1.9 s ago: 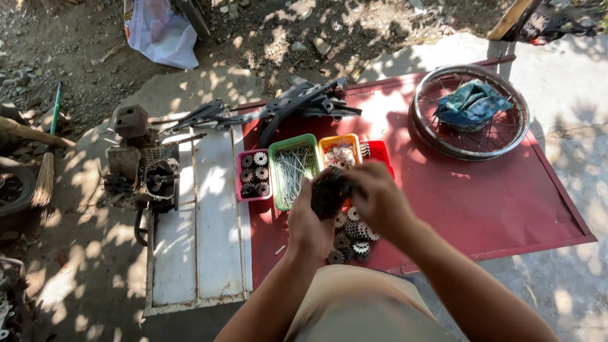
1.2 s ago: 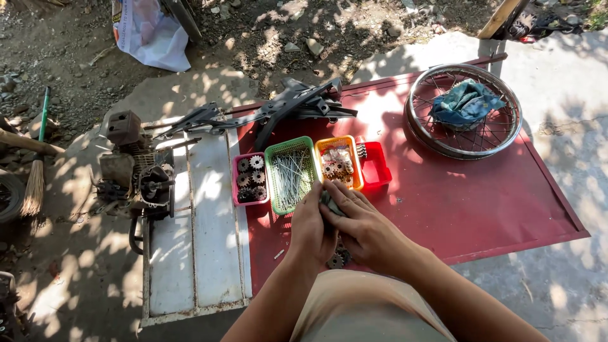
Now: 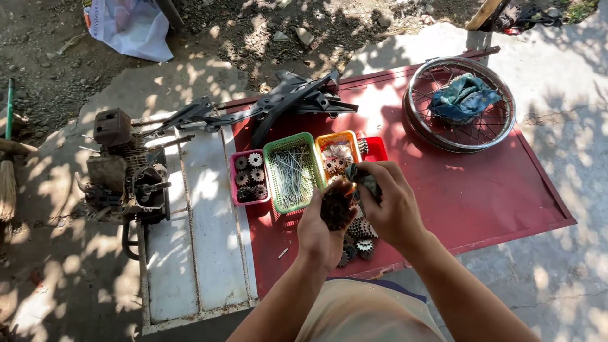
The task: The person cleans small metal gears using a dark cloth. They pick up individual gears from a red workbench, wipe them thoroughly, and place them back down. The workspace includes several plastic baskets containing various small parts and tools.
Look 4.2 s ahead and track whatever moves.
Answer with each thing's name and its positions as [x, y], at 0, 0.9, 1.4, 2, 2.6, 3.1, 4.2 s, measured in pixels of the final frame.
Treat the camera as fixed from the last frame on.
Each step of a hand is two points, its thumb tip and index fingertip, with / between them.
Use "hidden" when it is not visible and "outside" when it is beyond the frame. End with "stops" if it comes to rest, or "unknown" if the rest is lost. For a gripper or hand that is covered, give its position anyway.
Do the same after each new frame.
dark green cloth: [364, 181] [381, 215] [361, 204] [341, 215] [348, 231] [362, 221] [337, 223]
small dark metal gear: [336, 208] [330, 205] [345, 212] [338, 222] [333, 200] [334, 219] [331, 206]
left hand: [314, 190]/[339, 180] [309, 189]/[332, 173] [326, 193]/[357, 183] [310, 203]/[349, 184] [301, 192]/[340, 174] [302, 204]/[346, 180] [309, 193]/[330, 179]
right hand: [361, 187]/[357, 164] [366, 210]/[356, 199] [351, 201]/[345, 188] [340, 217]/[335, 212] [335, 234]/[329, 220] [344, 211]/[340, 204] [342, 231]/[330, 223]

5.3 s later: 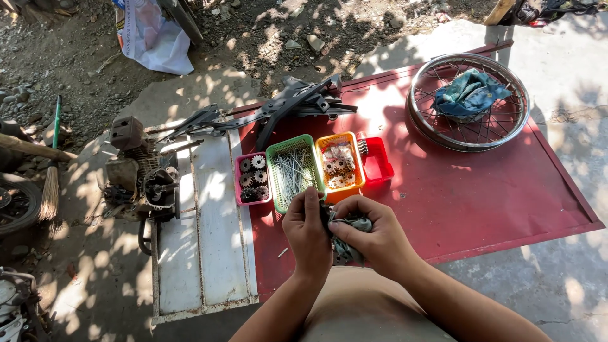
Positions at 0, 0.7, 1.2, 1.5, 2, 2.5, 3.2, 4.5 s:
dark green cloth: [349, 239] [364, 232] [357, 242] [330, 224] [276, 215] [222, 224] [175, 264] [341, 178]
small dark metal gear: [325, 215] [318, 223] [323, 227] [314, 201] [263, 215] [217, 227] [170, 269] hidden
left hand: [308, 191]/[323, 197] [304, 199]/[315, 209] [311, 205]/[318, 216] [298, 192]/[314, 193] [252, 202]/[268, 188] [193, 230]/[214, 210] [128, 272]/[154, 241] [320, 175]/[339, 195]
right hand: [333, 232]/[334, 223] [344, 213]/[351, 205] [330, 229]/[333, 222] [312, 206]/[315, 203] [291, 232]/[266, 206] [219, 225]/[199, 216] [170, 273]/[142, 275] [347, 196]/[335, 171]

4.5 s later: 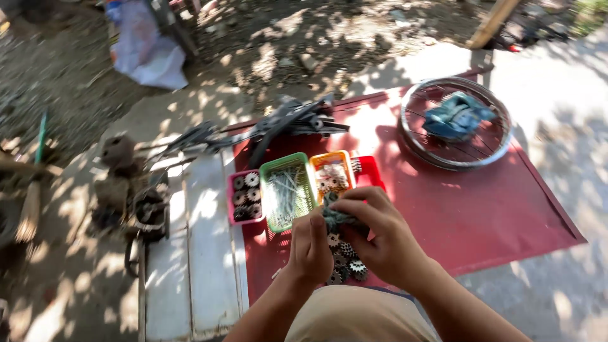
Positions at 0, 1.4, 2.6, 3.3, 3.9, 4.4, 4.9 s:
dark green cloth: [339, 216] [394, 229] [411, 250] [385, 243] [338, 246] [371, 238] [368, 267]
small dark metal gear: hidden hidden hidden [365, 223] [329, 235] [326, 237] [354, 236]
left hand: [319, 215]/[337, 231] [377, 233]/[381, 238] [418, 247]/[421, 235] [358, 238]/[368, 190] [305, 213]/[337, 207] [301, 212]/[325, 204] [340, 221]/[363, 215]
right hand: [346, 233]/[334, 209] [385, 235]/[382, 217] [408, 241]/[394, 237] [368, 234]/[363, 222] [350, 252]/[329, 240] [380, 241]/[364, 224] [379, 268]/[364, 250]

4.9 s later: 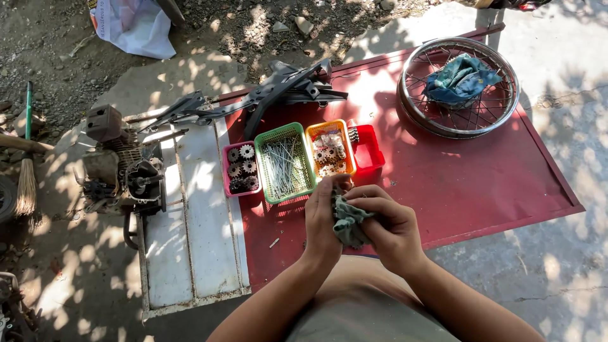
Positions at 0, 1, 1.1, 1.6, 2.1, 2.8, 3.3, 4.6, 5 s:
dark green cloth: [350, 222] [336, 208] [336, 211] [341, 217] [346, 208] [336, 218] [337, 218] [345, 207] [378, 224]
small dark metal gear: [338, 194] [332, 207] [331, 204] [327, 191] [329, 200] [327, 196] [306, 190] [338, 202] [370, 228]
left hand: [324, 179]/[348, 174] [319, 174]/[340, 166] [324, 172]/[347, 164] [308, 162]/[343, 155] [303, 168]/[347, 159] [290, 165]/[346, 155] [286, 163]/[307, 142] [324, 190]/[338, 181] [367, 200]/[368, 206]
right hand: [360, 223]/[345, 206] [347, 199]/[327, 184] [340, 202]/[327, 187] [332, 213]/[323, 209] [343, 210]/[335, 201] [334, 219]/[325, 216] [339, 229]/[329, 220] [350, 225]/[341, 210] [373, 224]/[373, 219]

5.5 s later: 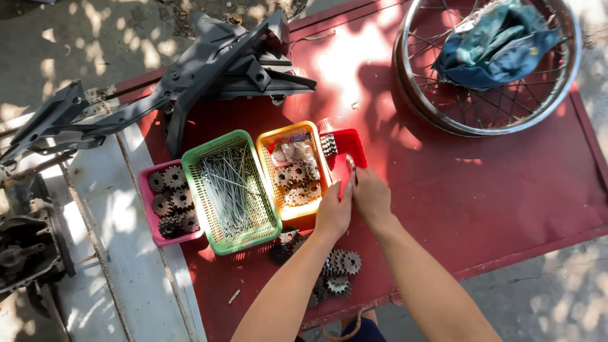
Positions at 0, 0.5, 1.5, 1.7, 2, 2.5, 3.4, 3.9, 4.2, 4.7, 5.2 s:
dark green cloth: hidden hidden [338, 164] [364, 200] [362, 258] [404, 285] outside outside outside outside [361, 327]
small dark metal gear: [351, 171] [336, 170] [332, 166] [342, 146] [342, 146] hidden hidden hidden hidden hidden hidden
small brownish metal gear: hidden hidden hidden hidden [350, 257] [397, 275] outside outside outside outside outside
left hand: [353, 184]/[343, 184] [341, 199]/[338, 200] [341, 195]/[340, 190] [350, 209]/[358, 202] [350, 275]/[353, 252] [401, 250]/[409, 248] outside [590, 336]/outside [490, 300]/[544, 313] [297, 332]/[358, 316] outside/[338, 316]
right hand: [352, 176]/[356, 182] [335, 159]/[336, 145] [335, 157]/[339, 144] [357, 195]/[355, 184] [355, 263]/[366, 252] [396, 287]/[400, 271] outside outside outside outside [342, 327]/[360, 308]

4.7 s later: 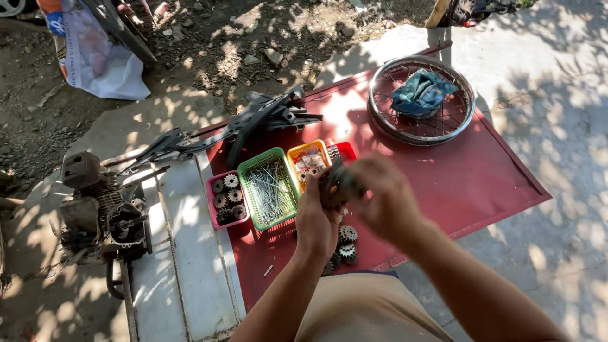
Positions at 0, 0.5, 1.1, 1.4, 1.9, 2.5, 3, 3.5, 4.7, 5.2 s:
dark green cloth: [349, 181] [341, 185] [346, 196] [345, 204] [375, 187] [363, 206] [362, 212] [371, 193] [370, 212] [372, 213]
small brownish metal gear: [331, 189] [319, 200] [327, 202] [328, 210] [340, 209] [337, 207] [340, 203] [342, 200] hidden hidden
left hand: [309, 177]/[337, 169] [287, 196]/[329, 179] [312, 199]/[335, 189] [320, 207]/[333, 205] [329, 204]/[348, 205] [337, 204]/[344, 215] [335, 201]/[344, 207] [348, 217]/[349, 200] [343, 199]/[345, 190] [346, 199]/[349, 191]
right hand: [348, 186]/[343, 170] [332, 190]/[338, 168] [339, 206]/[329, 188] [337, 215]/[332, 199] [364, 176]/[364, 172] [346, 196]/[341, 190] [347, 206]/[335, 194] [360, 172]/[356, 181] [348, 197]/[344, 195] [355, 195]/[348, 196]

